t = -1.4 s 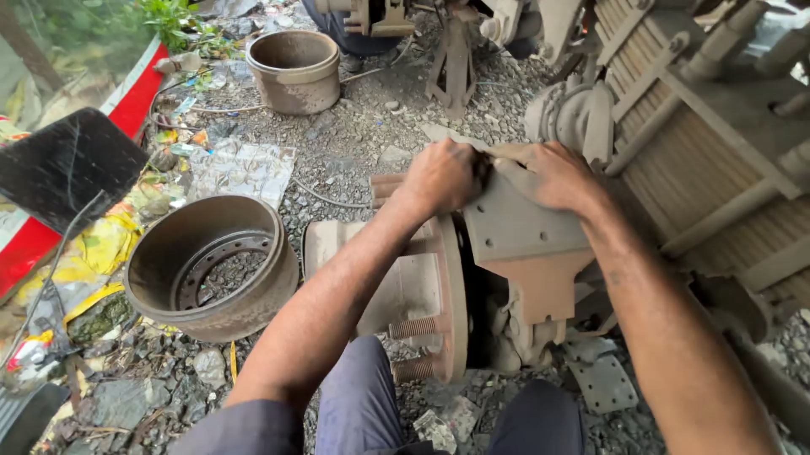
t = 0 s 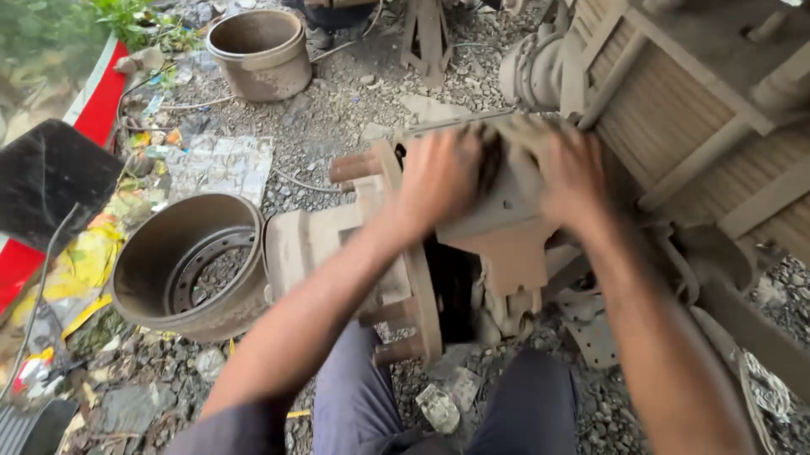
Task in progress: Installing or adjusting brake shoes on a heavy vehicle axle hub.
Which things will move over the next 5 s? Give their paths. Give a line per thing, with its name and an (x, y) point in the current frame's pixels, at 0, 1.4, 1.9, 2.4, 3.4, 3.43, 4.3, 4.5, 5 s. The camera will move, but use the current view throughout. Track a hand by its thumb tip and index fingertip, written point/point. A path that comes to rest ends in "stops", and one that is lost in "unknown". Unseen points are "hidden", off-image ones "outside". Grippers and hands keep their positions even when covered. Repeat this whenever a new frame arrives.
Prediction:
curved grey brake lining piece: (504, 154) (502, 142) (490, 209) (481, 174) (495, 157) (494, 149) (508, 131) (493, 131) (487, 152)
left hand: (474, 159)/(470, 148) (472, 156)/(478, 130) (455, 203)/(462, 164) (474, 166)/(466, 143) (452, 164)/(446, 160) (455, 161)/(447, 160) (475, 134)/(467, 124) (476, 135)/(461, 131) (466, 150)/(447, 150)
right hand: (515, 149)/(502, 121) (503, 142)/(497, 119) (490, 179)/(478, 158) (494, 158)/(466, 138) (485, 147)/(483, 133) (487, 141)/(482, 127) (499, 121)/(497, 102) (503, 125)/(489, 112) (485, 140)/(479, 116)

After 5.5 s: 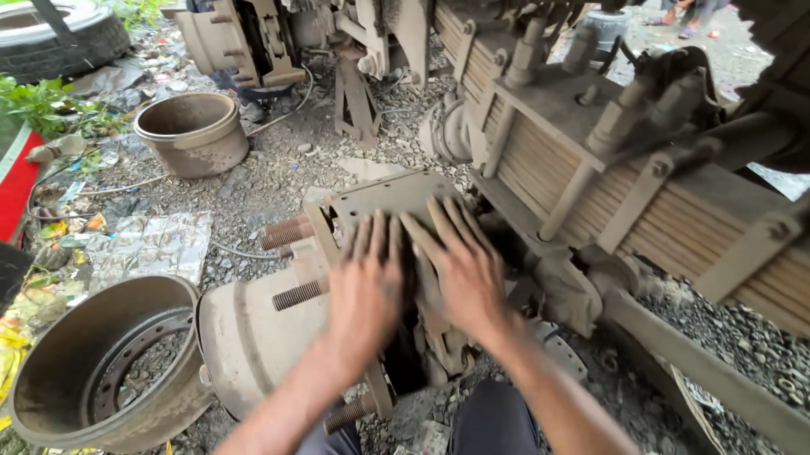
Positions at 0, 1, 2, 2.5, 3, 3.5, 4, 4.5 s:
curved grey brake lining piece: (408, 253) (420, 188) (408, 208) (402, 181) (413, 189) (424, 240) (409, 256) (392, 190)
left hand: (399, 261)/(390, 216) (406, 202)/(399, 169) (404, 208)/(388, 173) (396, 184)/(380, 194) (389, 205)/(383, 189) (413, 270)/(407, 214) (397, 288)/(390, 234) (379, 196)/(373, 184)
right hand: (422, 253)/(406, 219) (421, 166)/(410, 152) (410, 193)/(402, 175) (400, 176)/(395, 171) (413, 165)/(407, 152) (434, 245)/(431, 210) (421, 274)/(410, 228) (412, 182)/(387, 157)

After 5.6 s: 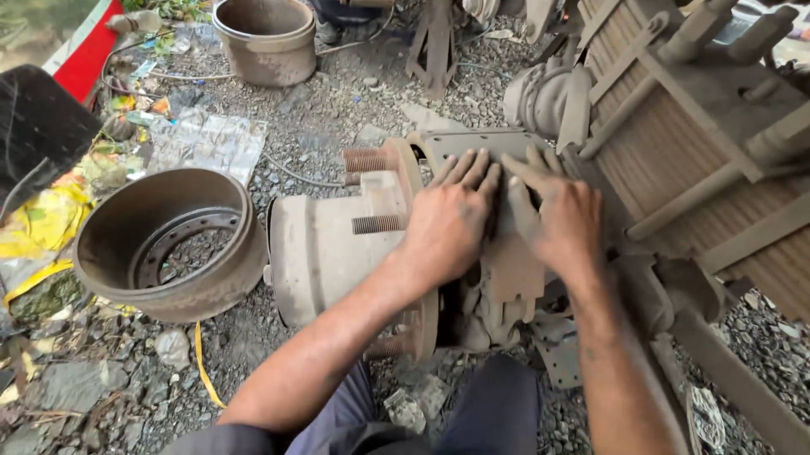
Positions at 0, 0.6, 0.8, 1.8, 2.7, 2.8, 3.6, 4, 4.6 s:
curved grey brake lining piece: (506, 196) (506, 174) (494, 177) (503, 161) (517, 215) (515, 215) (515, 175) (522, 175) (524, 205)
left hand: (481, 213)/(491, 164) (436, 229)/(412, 165) (432, 233)/(404, 170) (434, 232)/(403, 169) (437, 235)/(417, 167) (437, 237)/(418, 170) (438, 226)/(412, 157) (434, 224)/(404, 156) (438, 234)/(409, 159)
right hand: (515, 186)/(507, 157) (455, 157)/(477, 123) (455, 171)/(448, 152) (461, 156)/(458, 141) (484, 229)/(480, 200) (485, 233)/(480, 206) (477, 193)/(467, 159) (433, 180)/(407, 141) (494, 219)/(487, 191)

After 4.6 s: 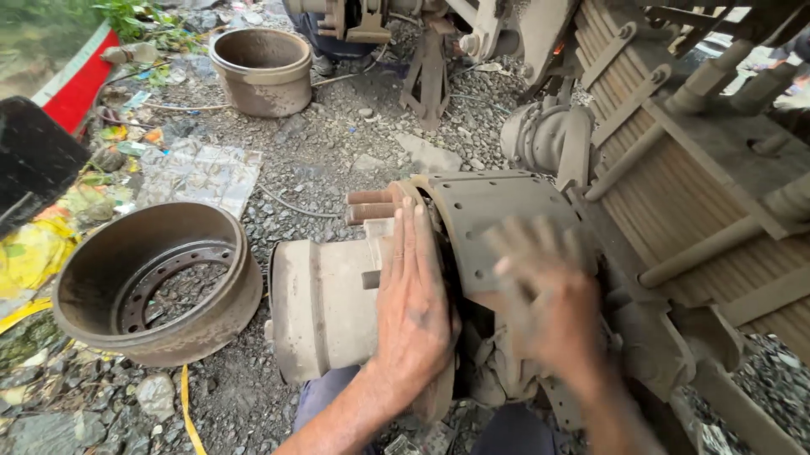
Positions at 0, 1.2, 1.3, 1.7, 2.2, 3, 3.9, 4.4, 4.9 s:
curved grey brake lining piece: (534, 253) (552, 263) (532, 266) (525, 290) (535, 286) (552, 327) (541, 349) (545, 350) hidden
left hand: (444, 285)/(413, 209) (480, 285)/(485, 229) (498, 287)/(508, 225) (502, 331)/(512, 271) (507, 294)/(516, 260) (528, 361)/(542, 315) (526, 387)/(536, 346) (525, 380)/(533, 344) unknown
right hand: (503, 267)/(494, 237) (499, 287)/(490, 251) (511, 278)/(502, 246) (534, 309)/(528, 274) (539, 292)/(535, 261) (555, 354)/(562, 318) (557, 358)/(551, 337) (554, 368)/(549, 337) unknown

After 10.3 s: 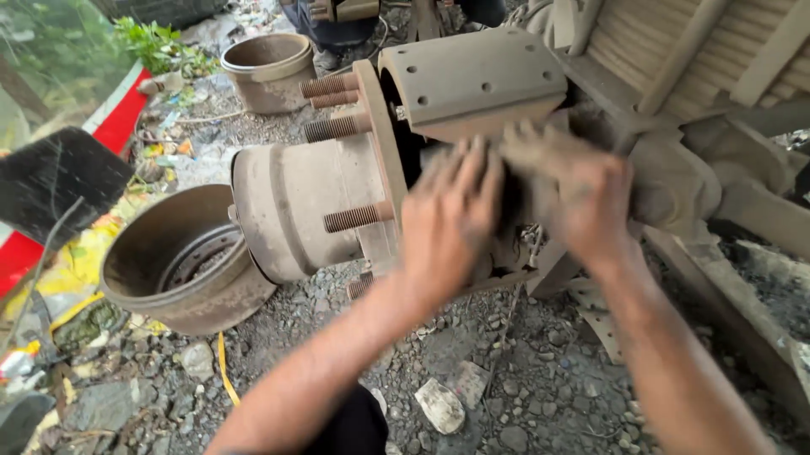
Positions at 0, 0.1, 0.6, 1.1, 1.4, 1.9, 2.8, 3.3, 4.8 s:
curved grey brake lining piece: (504, 158) (494, 194) (504, 161) (468, 146) (522, 139) (485, 144) (607, 119) (520, 136) (505, 139)
left hand: (476, 197)/(486, 156) (474, 234)/(486, 193) (488, 203)/(493, 157) (446, 182)/(458, 144) (486, 167)/(497, 132) (458, 171)/(470, 136) (465, 261)/(479, 213) (473, 273)/(486, 229) (470, 159)/(478, 126)
right hand: (530, 157)/(506, 145) (533, 189)/(506, 179) (532, 157)/(511, 145) (501, 147)/(477, 135) (543, 127)/(525, 124) (512, 142)/(491, 133) (622, 129)/(606, 106) (554, 140)/(529, 125) (523, 125)/(512, 116)

